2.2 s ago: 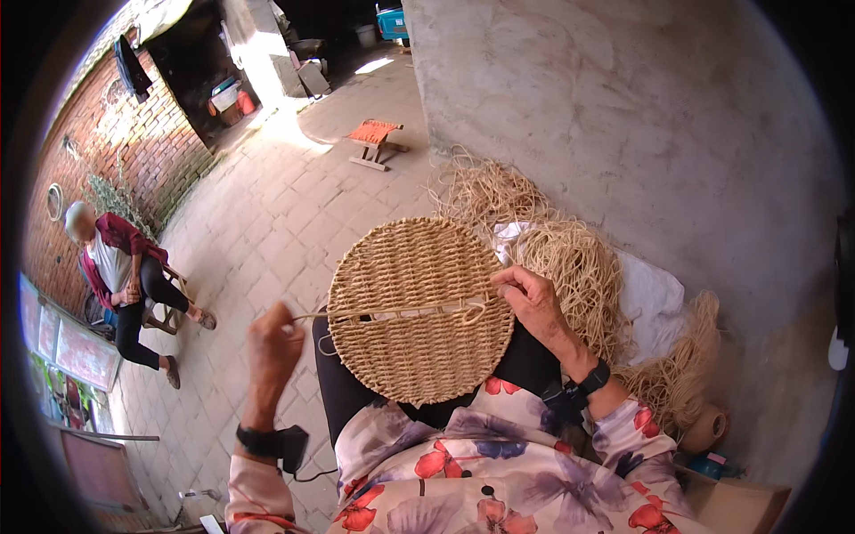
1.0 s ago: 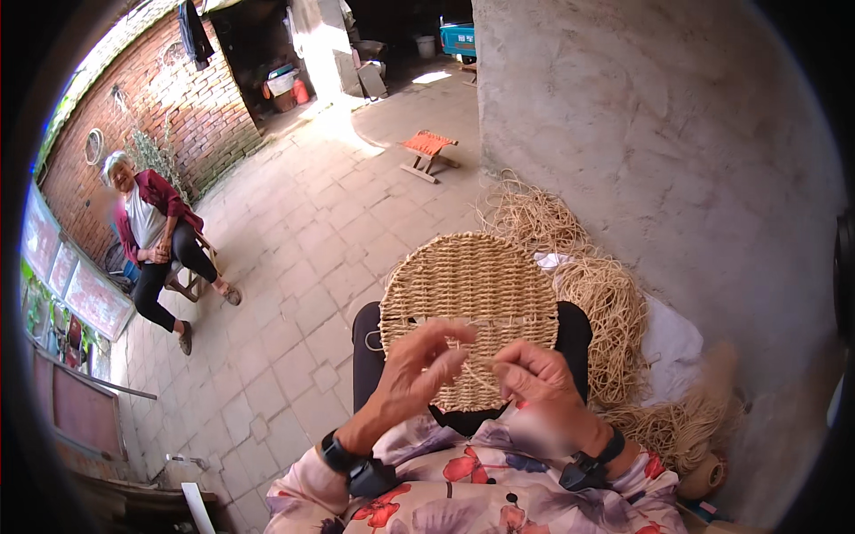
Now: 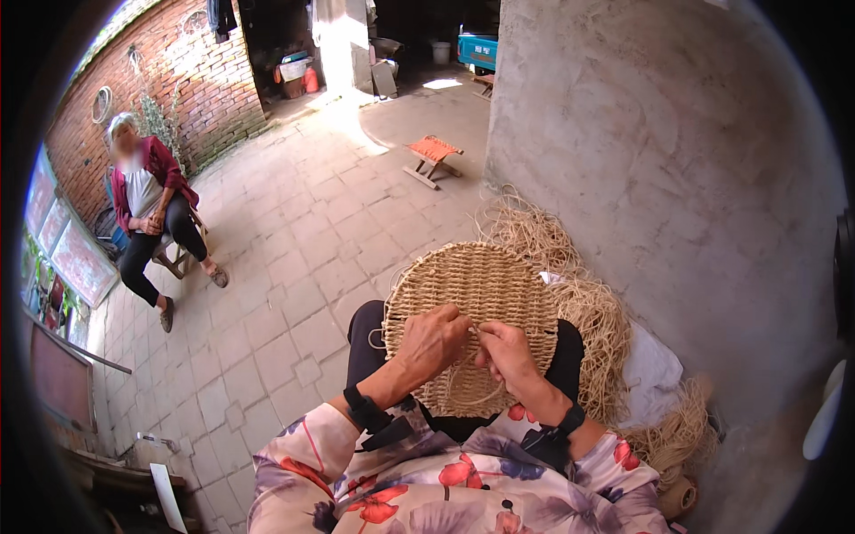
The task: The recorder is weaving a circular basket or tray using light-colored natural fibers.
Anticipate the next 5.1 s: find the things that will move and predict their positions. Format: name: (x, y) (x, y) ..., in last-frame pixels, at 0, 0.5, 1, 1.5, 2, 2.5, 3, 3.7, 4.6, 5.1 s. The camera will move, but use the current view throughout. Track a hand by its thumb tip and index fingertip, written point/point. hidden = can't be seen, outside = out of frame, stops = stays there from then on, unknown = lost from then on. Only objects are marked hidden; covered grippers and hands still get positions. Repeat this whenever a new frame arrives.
short straw cord: (466, 354) (465, 353) (453, 330) (443, 326) (449, 327) (438, 323) (436, 330) (385, 297) (411, 332) (339, 316)
left hand: (460, 337)/(460, 331) (470, 330)/(467, 324) (438, 328)/(439, 323) (425, 325)/(423, 320) (431, 326)/(431, 322) (425, 329)/(423, 324) (426, 329)/(421, 327) (356, 294)/(356, 292) (404, 318)/(415, 327) (300, 309)/(303, 314)
right hand: (480, 335)/(473, 332) (486, 331)/(475, 330) (458, 327)/(454, 317) (461, 335)/(459, 327) (467, 337)/(468, 334) (448, 328)/(450, 328) (444, 333)/(441, 337) (418, 316)/(413, 297) (430, 330)/(431, 329) (535, 280)/(546, 262)

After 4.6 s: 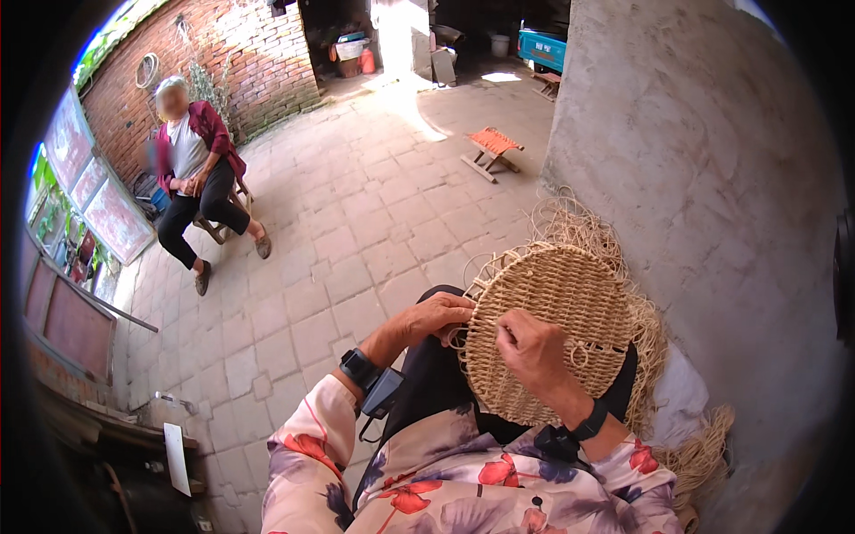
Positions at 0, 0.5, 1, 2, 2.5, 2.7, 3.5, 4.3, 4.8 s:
short straw cord: (481, 327) (399, 302) (465, 316) (502, 323) (497, 325) (494, 324) (497, 318) (481, 309) (484, 315)
left hand: (475, 312)/(483, 322) (359, 290)/(361, 295) (437, 318)/(442, 321) (468, 330)/(464, 318) (472, 323)/(473, 318) (472, 321)/(474, 319) (479, 310)/(473, 303) (481, 313)/(479, 304) (483, 316)/(476, 313)
right hand: (503, 327)/(505, 326) (604, 289)/(616, 272) (545, 338)/(539, 328) (525, 293)/(507, 324) (518, 313)/(523, 327) (512, 328)/(522, 327) (511, 325)/(514, 321) (492, 315)/(501, 313) (494, 317)/(506, 315)

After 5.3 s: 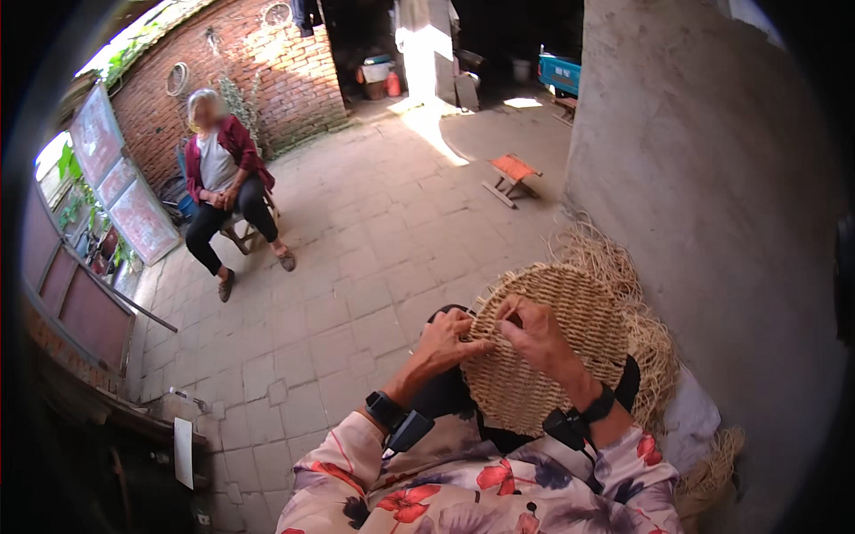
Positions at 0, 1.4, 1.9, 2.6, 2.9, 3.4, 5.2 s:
short straw cord: (493, 327) (477, 333) (476, 332) (477, 338) (474, 335) (470, 329) (509, 342)
left hand: (488, 350)/(476, 332) (463, 348)/(483, 342) (462, 349)/(484, 346) (486, 344)/(492, 341) (487, 340)/(493, 339) (486, 345)/(492, 345) (485, 337)/(492, 338)
right hand: (503, 322)/(503, 320) (512, 349)/(514, 347) (511, 343)/(514, 344) (511, 344)/(512, 345) (512, 344)/(513, 345) (505, 341)/(506, 341) (531, 348)/(536, 348)

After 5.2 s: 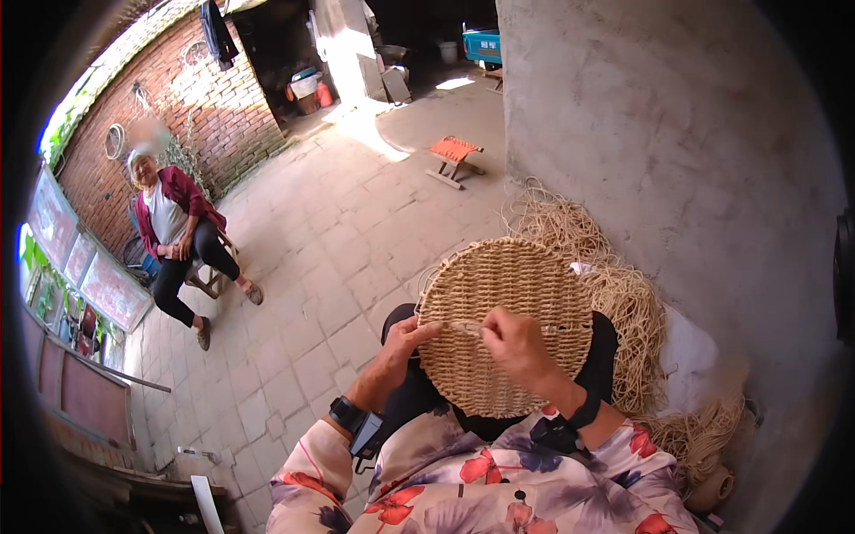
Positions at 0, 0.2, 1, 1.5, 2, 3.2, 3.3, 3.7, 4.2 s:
short straw cord: (461, 326) (476, 326) (462, 326) (498, 338) (487, 345) (469, 346) stops
long straw cord: hidden hidden hidden hidden (648, 387) (511, 399) (518, 387) (537, 285) (589, 401)
left hand: (435, 327)/(445, 325) (439, 325)/(447, 322) (434, 330)/(427, 325) (474, 337)/(476, 329) (488, 331)/(485, 326) (490, 370)/(501, 375) (482, 366)/(493, 371) (330, 279)/(337, 284) (221, 299)/(229, 300)
right hand: (485, 327)/(490, 325) (510, 331)/(514, 332) (496, 333)/(500, 329) (527, 331)/(531, 333) (643, 387)/(641, 396) (505, 424)/(507, 407) (526, 400)/(533, 378) (679, 298)/(681, 303) (763, 289)/(763, 290)

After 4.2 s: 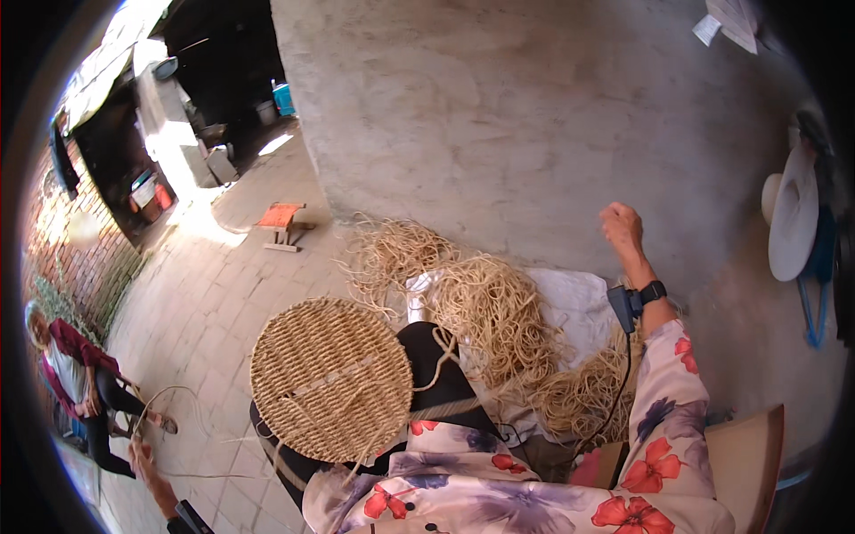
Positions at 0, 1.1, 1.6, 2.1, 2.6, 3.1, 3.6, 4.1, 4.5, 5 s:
long straw cord: (448, 409) (406, 424) (374, 440) (409, 410) (376, 423) (390, 409) (386, 380) (384, 420) (387, 351) (382, 350)
left hand: (134, 437)/(141, 436) (265, 432)/(270, 430) (314, 460)/(314, 457) (335, 455)/(333, 452) (345, 440)/(346, 433) (321, 444)/(323, 441) (296, 411)/(298, 420) (381, 416)/(377, 429) (361, 369)/(362, 363) (368, 372)/(372, 364)
right hand: (609, 215)/(610, 216) (492, 272)/(490, 255) (417, 386)/(414, 383) (444, 387)/(434, 360) (406, 412)/(405, 413) (443, 381)/(442, 380) (440, 363)/(438, 360) (389, 423)/(383, 421) (412, 348)/(411, 347) (399, 336)/(402, 335)

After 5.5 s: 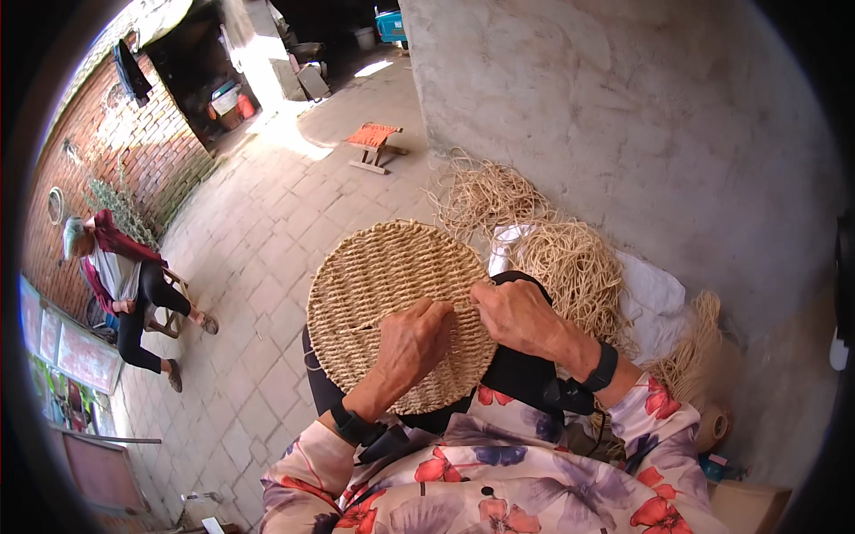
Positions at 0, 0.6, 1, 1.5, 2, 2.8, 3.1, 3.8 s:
long straw cord: (464, 306) (469, 301) (465, 305) (459, 310) (461, 310) (399, 299) (437, 312) (430, 312)
left hand: (447, 320)/(447, 314) (452, 319)/(451, 315) (451, 315)/(448, 310) (449, 315)/(442, 316) (449, 313)/(443, 309) (380, 304)/(379, 307) (409, 322)/(407, 316) (418, 321)/(414, 321)
right hand: (484, 304)/(490, 305) (480, 306)/(486, 308) (476, 302)/(475, 318) (470, 303)/(469, 311) (472, 304)/(475, 317) (417, 312)/(402, 304) (463, 314)/(461, 307) (444, 314)/(448, 313)

